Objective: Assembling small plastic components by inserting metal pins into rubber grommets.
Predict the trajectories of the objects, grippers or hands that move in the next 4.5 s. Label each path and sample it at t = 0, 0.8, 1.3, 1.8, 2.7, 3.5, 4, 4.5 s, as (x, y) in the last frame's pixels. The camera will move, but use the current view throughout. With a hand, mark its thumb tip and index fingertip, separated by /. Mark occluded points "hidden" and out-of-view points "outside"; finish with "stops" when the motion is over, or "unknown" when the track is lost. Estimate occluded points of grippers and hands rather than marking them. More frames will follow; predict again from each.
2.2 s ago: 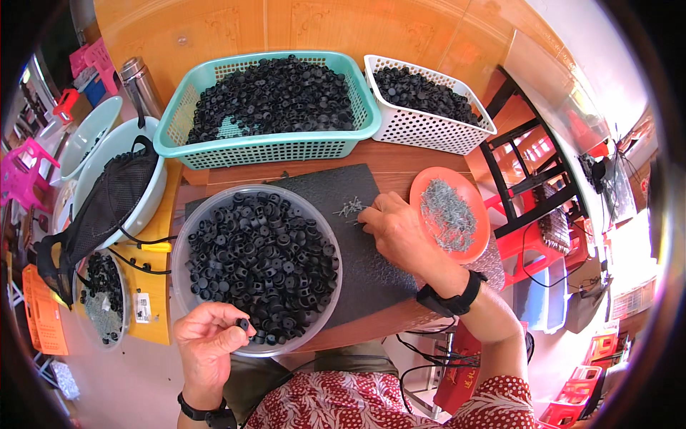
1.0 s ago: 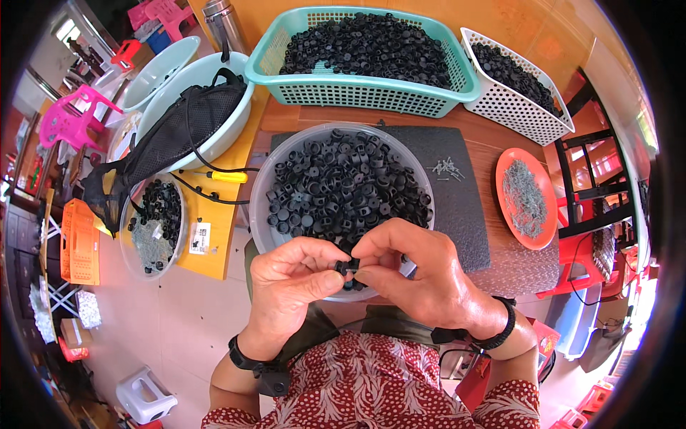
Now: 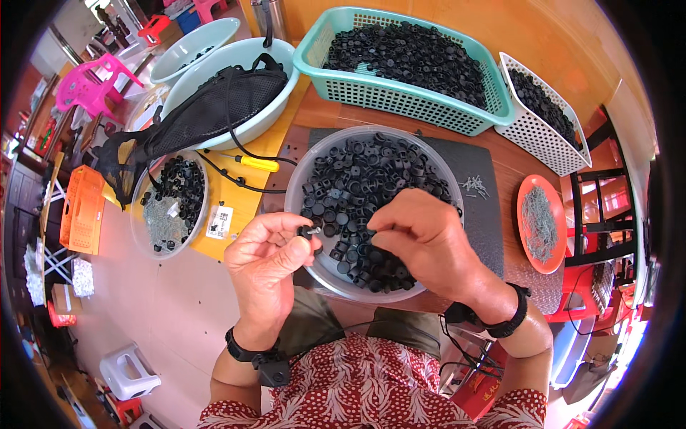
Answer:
small black grommet: (305, 232) (292, 237) (338, 245) (363, 255) (382, 259) stops
small metal pin: (316, 230) (302, 236) (350, 245) (374, 256) hidden hidden hidden hidden
round black plastic component: hidden hidden (359, 243) (390, 251) stops
left hand: (306, 242)/(302, 224) (290, 247)/(288, 229) (339, 257)/(334, 234) (366, 266)/(356, 242) (386, 270)/(376, 249) (385, 267)/(376, 249) (387, 264)/(375, 249) (389, 270)/(378, 243)
right hand: (380, 239)/(380, 229) (325, 253)/(323, 239) (367, 261)/(364, 232) (394, 266)/(394, 235) (401, 266)/(397, 237) (399, 263)/(396, 235) (399, 262)/(395, 232) (398, 261)/(391, 237)

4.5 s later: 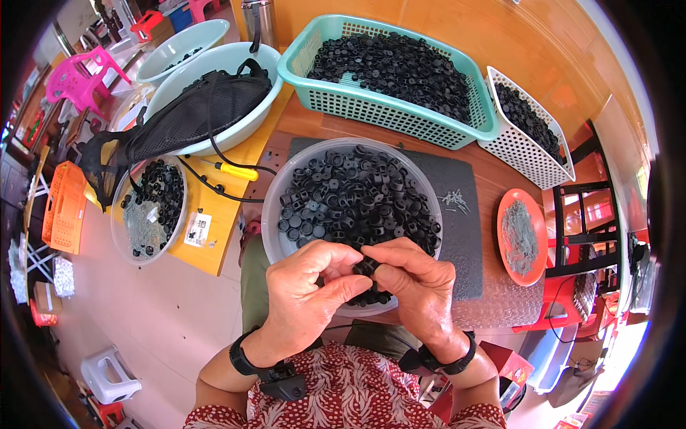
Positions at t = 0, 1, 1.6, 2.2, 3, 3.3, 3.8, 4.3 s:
left hand: (367, 284)/(356, 257) (371, 288)/(369, 256) (379, 288)/(369, 269) (380, 295)/(360, 273) (314, 259)/(313, 241) (297, 264)/(299, 252) (313, 279)/(317, 263) (314, 280)/(324, 268)
right hand: (376, 275)/(370, 251) (380, 275)/(381, 261) (382, 274)/(383, 265) (379, 280)/(380, 271) (527, 184)/(518, 179) (563, 135)/(564, 131) (508, 207)/(508, 196) (480, 242)/(479, 233)

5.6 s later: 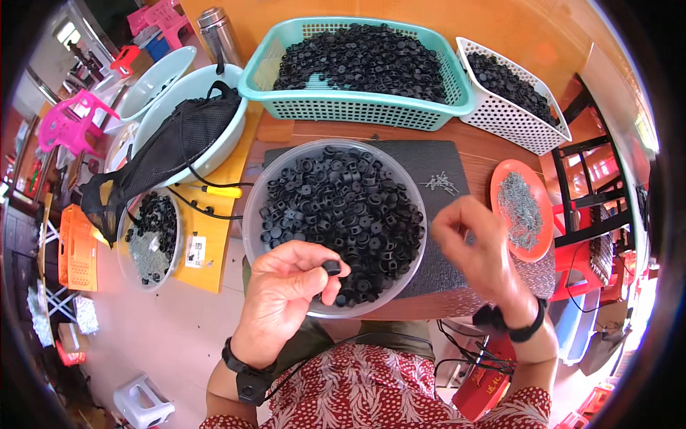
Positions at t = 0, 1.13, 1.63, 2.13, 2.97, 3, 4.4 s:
small metal pin: hidden (389, 252) (379, 261) (368, 262) (346, 263) (346, 263) hidden
right hand: (441, 235)/(444, 230) (399, 259)/(402, 251) (389, 268)/(392, 260) (350, 277)/(342, 254) (360, 274)/(360, 258) (360, 274)/(361, 258) (346, 263)/(343, 253)

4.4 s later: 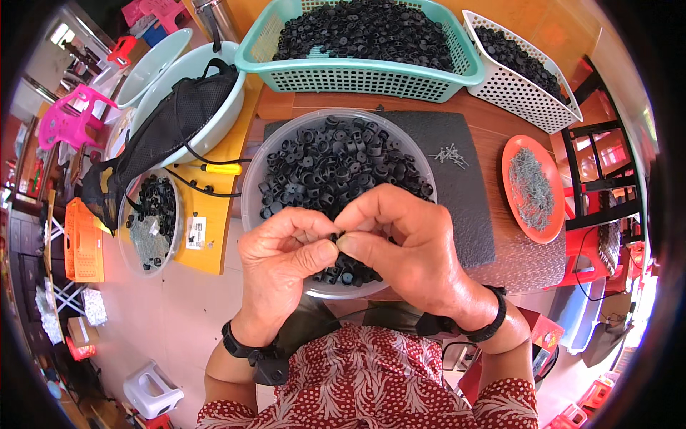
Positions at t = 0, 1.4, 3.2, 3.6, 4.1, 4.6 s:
small black grommet: (334, 238) (316, 234) (344, 243) stops
round black plastic component: hidden (341, 228) (356, 237) stops
left hand: (336, 248)/(330, 225) (309, 238)/(310, 226) (351, 262)/(335, 238) (354, 257)/(336, 236) (358, 256)/(337, 237) (355, 250)/(338, 239)
right hand: (351, 240)/(347, 229) (349, 247)/(349, 222) (363, 256)/(356, 219) (363, 250)/(353, 218) (371, 234)/(360, 212) (368, 234)/(360, 212)

